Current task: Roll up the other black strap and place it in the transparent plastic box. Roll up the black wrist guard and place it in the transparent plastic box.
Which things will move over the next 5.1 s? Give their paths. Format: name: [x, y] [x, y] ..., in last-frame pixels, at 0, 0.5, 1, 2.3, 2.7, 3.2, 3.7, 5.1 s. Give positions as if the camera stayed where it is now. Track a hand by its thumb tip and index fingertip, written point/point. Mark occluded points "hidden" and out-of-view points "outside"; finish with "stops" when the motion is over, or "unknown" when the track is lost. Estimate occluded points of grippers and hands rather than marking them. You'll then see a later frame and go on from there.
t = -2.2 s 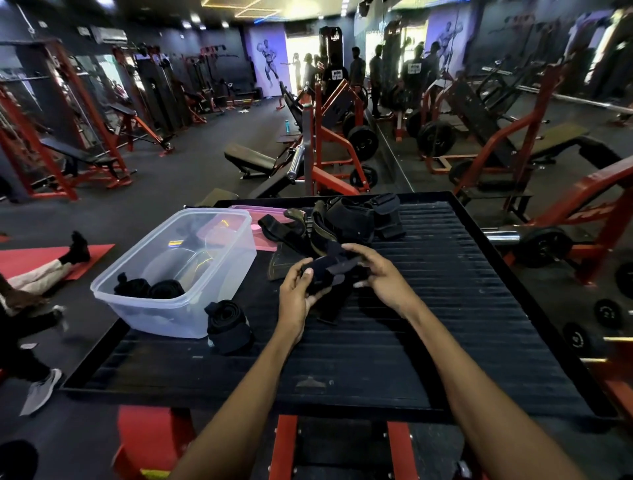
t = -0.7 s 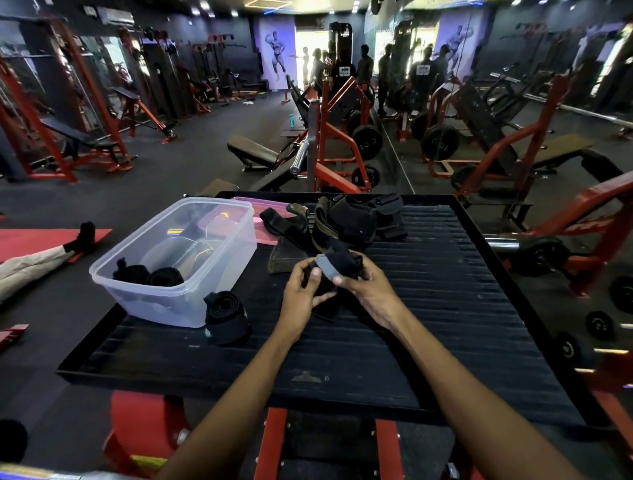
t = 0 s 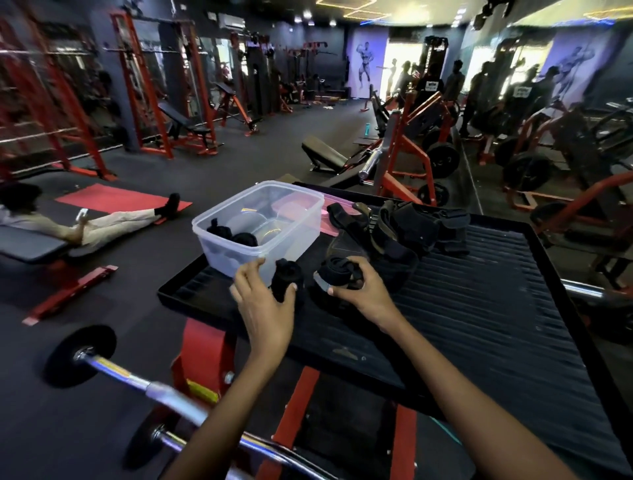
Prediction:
black strap with grey tab: [337, 276] [331, 239] [265, 210] hidden hidden hidden hidden hidden
rolled black strap: [287, 280] [289, 247] [244, 201] hidden hidden hidden hidden hidden
black wrist guard with metal buckle: [347, 238] [347, 238] [347, 238] [347, 238] [347, 238] [347, 238] [347, 238] [343, 253]
black wrist guard with olive trim: [388, 235] [388, 235] [388, 235] [388, 235] [388, 235] [380, 215] [441, 296] [455, 314]
left hand: [293, 285]/[269, 263] [308, 259]/[288, 229] [245, 219]/[248, 198] [289, 176]/[297, 170] [343, 272]/[333, 257] [342, 280]/[332, 262] [344, 281]/[332, 263] [328, 261]/[323, 258]
right hand: [327, 292]/[338, 266] [319, 257]/[329, 224] [260, 222]/[270, 205] [325, 210]/[322, 199] [384, 260]/[388, 248] [374, 232]/[387, 226] [453, 302]/[449, 294] [361, 274]/[360, 256]

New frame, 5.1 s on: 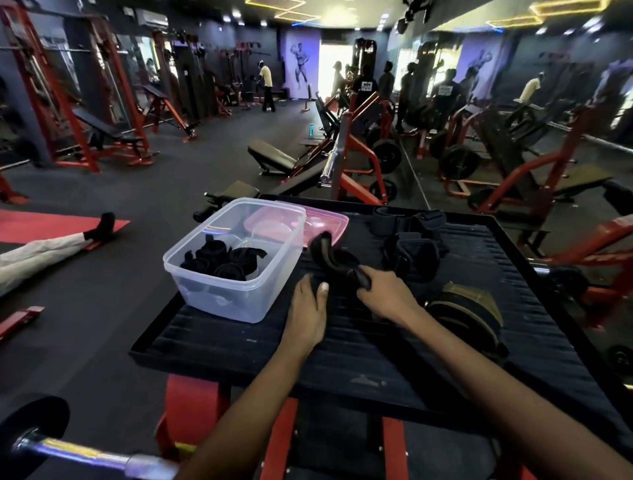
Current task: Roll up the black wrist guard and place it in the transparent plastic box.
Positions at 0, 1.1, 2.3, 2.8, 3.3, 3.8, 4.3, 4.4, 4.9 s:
black wrist guard with metal buckle: [334, 269] [382, 334] [367, 339] [350, 331] [333, 326] [341, 335] [337, 322] [343, 325] [341, 328]
left hand: [325, 283]/[316, 278] [357, 323]/[357, 309] [326, 315]/[333, 296] [321, 289]/[322, 300] [317, 289]/[326, 300] [316, 315]/[317, 295] [324, 292]/[312, 283] [326, 286]/[316, 283] [325, 296]/[305, 280]
right hand: [360, 291]/[354, 272] [437, 289]/[428, 268] [402, 322]/[434, 338] [401, 285]/[406, 290] [312, 342]/[316, 332] [383, 402]/[373, 381] [445, 338]/[433, 323] [435, 327]/[415, 309] [390, 299]/[393, 286]

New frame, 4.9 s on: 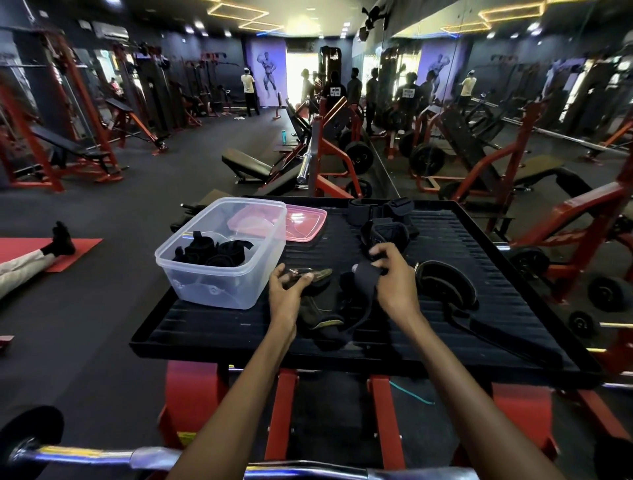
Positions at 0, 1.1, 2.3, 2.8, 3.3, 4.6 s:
black wrist guard with metal buckle: [327, 305] [322, 298] [326, 309] [326, 300] [320, 294] [318, 284]
left hand: [310, 278]/[291, 267] [298, 273]/[293, 263] [302, 276]/[309, 264] [304, 274]/[311, 263] [297, 283]/[305, 275] [297, 257]/[294, 262]
right hand: [367, 272]/[370, 260] [354, 247]/[357, 244] [313, 268]/[308, 263] [322, 241]/[322, 250] [349, 223]/[350, 237] [331, 307]/[328, 282]

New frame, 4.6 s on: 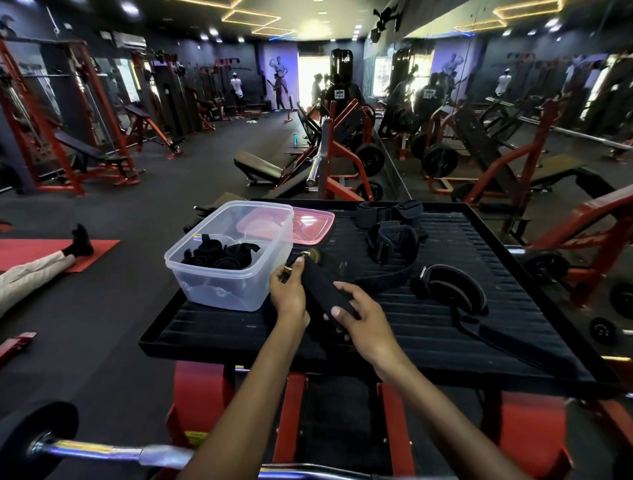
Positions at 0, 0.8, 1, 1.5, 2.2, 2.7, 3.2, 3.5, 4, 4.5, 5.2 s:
black wrist guard with metal buckle: [322, 287] [328, 285] [340, 282] [317, 278] [321, 281] [301, 289] [281, 298] [285, 304] [277, 307] stops
black wrist guard with olive trim: [452, 290] [452, 290] [452, 290] [452, 290] [452, 290] [452, 290] [452, 290] [452, 290] [452, 290] [442, 280] [403, 305]
left hand: [302, 260]/[299, 264] [301, 270]/[306, 267] [304, 271]/[310, 266] [279, 272]/[284, 267] [291, 278]/[293, 272] [278, 308]/[279, 284] [286, 320]/[251, 285] [291, 318]/[239, 278] [327, 289]/[313, 263] [403, 300]/[403, 284] [375, 286]/[378, 274]
right hand: [335, 310]/[331, 285] [355, 303]/[365, 300] [359, 306]/[348, 295] [351, 281]/[346, 289] [351, 285]/[343, 290] [311, 314]/[313, 281] [291, 325]/[297, 293] [297, 335]/[299, 294] [331, 310]/[337, 274] [448, 285]/[453, 268] [425, 280]/[418, 306]

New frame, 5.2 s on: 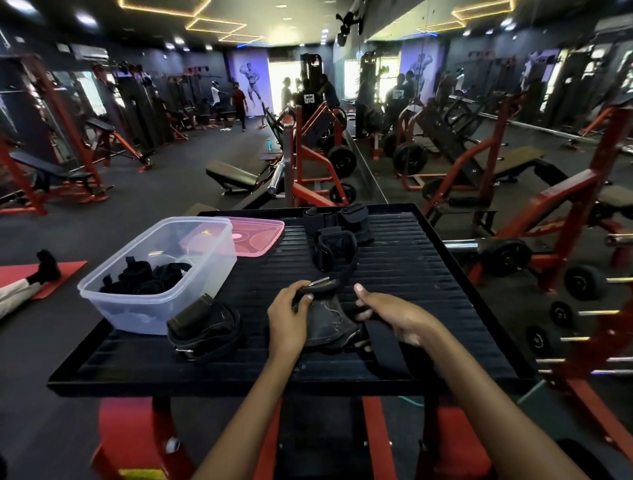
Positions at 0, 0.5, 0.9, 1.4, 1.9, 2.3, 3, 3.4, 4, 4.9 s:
black wrist guard with olive trim: [329, 316] [325, 315] [323, 301] [316, 294] [320, 296] stops
left hand: [307, 298]/[310, 284] [304, 297]/[305, 290] [302, 289]/[305, 278] [303, 287]/[302, 277] [309, 287]/[305, 277] [300, 284]/[295, 273] [307, 288]/[303, 285] [297, 281]/[300, 271] [301, 279]/[305, 263] [298, 293]/[305, 276]
right hand: [351, 288]/[351, 314] [365, 283]/[360, 272] [362, 274]/[344, 251] [342, 257]/[353, 265] [342, 267]/[339, 262] [326, 271]/[324, 271] [308, 259]/[306, 259] [315, 269]/[319, 266] [314, 256]/[310, 262] [337, 239]/[334, 245]

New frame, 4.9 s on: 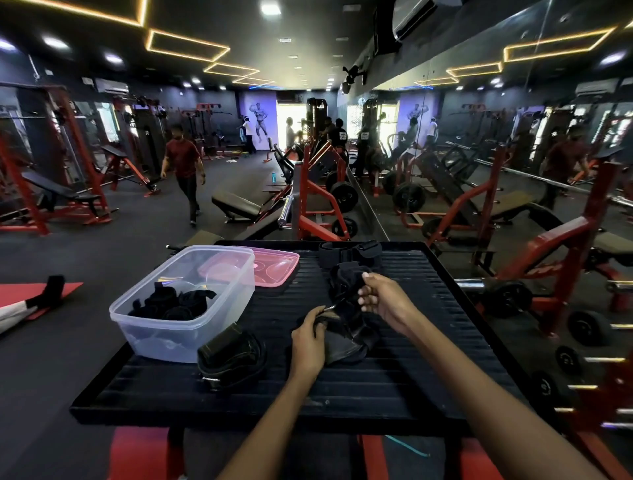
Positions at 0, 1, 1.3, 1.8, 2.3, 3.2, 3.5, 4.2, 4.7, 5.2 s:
black wrist guard with olive trim: [343, 334] [339, 337] [341, 335] [342, 332] [352, 343] [307, 319] [307, 318] [328, 320] [328, 315] [319, 322]
left hand: [320, 325]/[326, 309] [321, 321]/[322, 312] [332, 330]/[323, 312] [343, 325]/[318, 307] [346, 333]/[343, 312] [301, 325]/[288, 309] [297, 320]/[288, 306] [308, 313]/[317, 313] [306, 317]/[311, 316] [294, 341]/[297, 313]
right hand: [361, 275]/[359, 280] [351, 340]/[359, 338] [364, 327]/[363, 324] [366, 321]/[361, 324] [356, 290]/[355, 285] [326, 333]/[323, 330] [341, 355]/[339, 351] [348, 335]/[344, 340] [335, 331]/[338, 315] [319, 326]/[324, 315]

